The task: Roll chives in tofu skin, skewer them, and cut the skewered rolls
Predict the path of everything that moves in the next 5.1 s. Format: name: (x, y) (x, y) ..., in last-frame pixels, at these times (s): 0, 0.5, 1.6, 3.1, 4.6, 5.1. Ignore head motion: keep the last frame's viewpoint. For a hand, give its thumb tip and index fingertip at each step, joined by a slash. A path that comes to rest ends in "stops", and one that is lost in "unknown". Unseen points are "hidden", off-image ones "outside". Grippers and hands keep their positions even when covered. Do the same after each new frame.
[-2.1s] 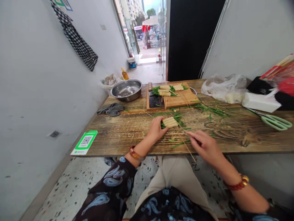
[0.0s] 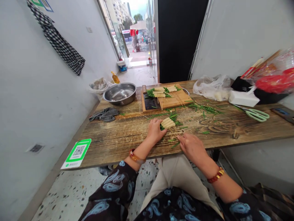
skewered tofu skin rolls with leafy chives: (168, 123) (167, 123) (165, 122) (163, 115) (167, 119) (164, 121)
bamboo skewer: (177, 135) (176, 133) (172, 127) (169, 124) hidden hidden
left hand: (165, 130)/(164, 123) (164, 129)/(161, 123) (163, 128)/(161, 124) (163, 122)/(157, 118) (160, 119)/(161, 118) (158, 120)/(158, 118)
right hand: (182, 142)/(179, 141) (181, 138)/(179, 139) (177, 130)/(175, 133) (175, 130)/(172, 128) (173, 134)/(169, 130) (172, 135)/(167, 132)

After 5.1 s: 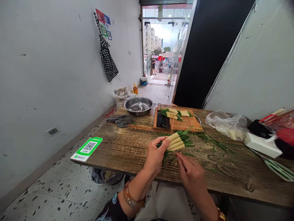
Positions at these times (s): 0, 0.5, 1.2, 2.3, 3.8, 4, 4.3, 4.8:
skewered tofu skin rolls with leafy chives: (175, 142) (170, 140) (172, 152) (189, 146) (189, 153) stops
left hand: (170, 140)/(170, 138) (168, 139)/(167, 138) (178, 144)/(175, 150) (149, 147)/(150, 144) (148, 156)/(154, 145) (142, 131)/(143, 131) (131, 116)/(130, 119) (134, 109)/(133, 113)
right hand: (180, 159)/(175, 154) (183, 156)/(179, 151) (182, 160)/(183, 172) (195, 159)/(191, 161) unknown

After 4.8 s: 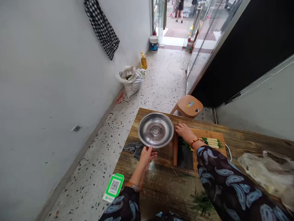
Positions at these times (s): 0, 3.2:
cleaver with wooden handle: (185, 153) outside
right hand: (178, 132)/(177, 133) outside

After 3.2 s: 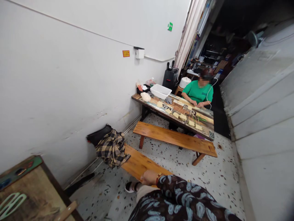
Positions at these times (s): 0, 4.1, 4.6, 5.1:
trimmed skewered tofu skin rolls: hidden (157, 112) (96, 136) outside
right hand: (140, 185)/(139, 180) (154, 112)/(158, 106) (88, 131)/(82, 129) unknown

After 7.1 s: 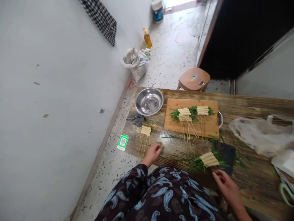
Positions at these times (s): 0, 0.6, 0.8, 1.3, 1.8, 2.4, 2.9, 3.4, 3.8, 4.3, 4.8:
skewered tofu skin rolls with leafy chives: (209, 160) (148, 129) (148, 128) (148, 125) (148, 125) (148, 125) (148, 125) (148, 125) hidden hidden hidden
stack of skewered tofu chive rolls: (185, 115) (185, 115) (185, 115) (185, 115) (184, 112) (186, 112) (184, 116) (177, 121) (146, 131) (146, 131) (147, 125)
left hand: (161, 150)/(161, 149) (133, 150)/(133, 150) (131, 148)/(131, 148) (174, 110)/(175, 108) (179, 118)/(181, 105) (184, 118)/(184, 103) (183, 122)/(185, 107) (173, 125)/(180, 111) (140, 135)/(147, 122) (138, 137)/(143, 126) (163, 129)/(166, 122)
right hand: (215, 174)/(215, 174) (147, 137)/(146, 139) (146, 144)/(145, 143) (215, 150)/(212, 148) (201, 125)/(207, 121) (202, 125)/(202, 126) (205, 126)/(204, 124) (178, 131)/(175, 132) (146, 145)/(146, 144) (180, 148)/(177, 146) (223, 178)/(229, 175)

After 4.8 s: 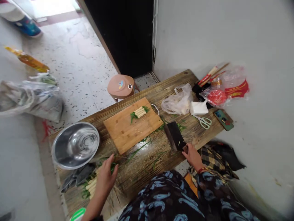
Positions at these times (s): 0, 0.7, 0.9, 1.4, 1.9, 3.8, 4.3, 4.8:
cleaver with wooden handle: (175, 136) (193, 139) (188, 136) (179, 122) (183, 138) outside outside outside
loose chive scraps: (171, 127) (171, 127) (175, 125) (169, 133) (170, 141) outside hidden outside
left hand: (117, 165)/(115, 155) (165, 137)/(163, 127) (170, 138)/(170, 127) (156, 165)/(155, 152) (163, 147)/(163, 136) unknown
right hand: (185, 152)/(186, 146) (197, 154)/(197, 153) (194, 152)/(194, 150) (189, 134)/(188, 131) (195, 152)/(193, 149) outside outside outside

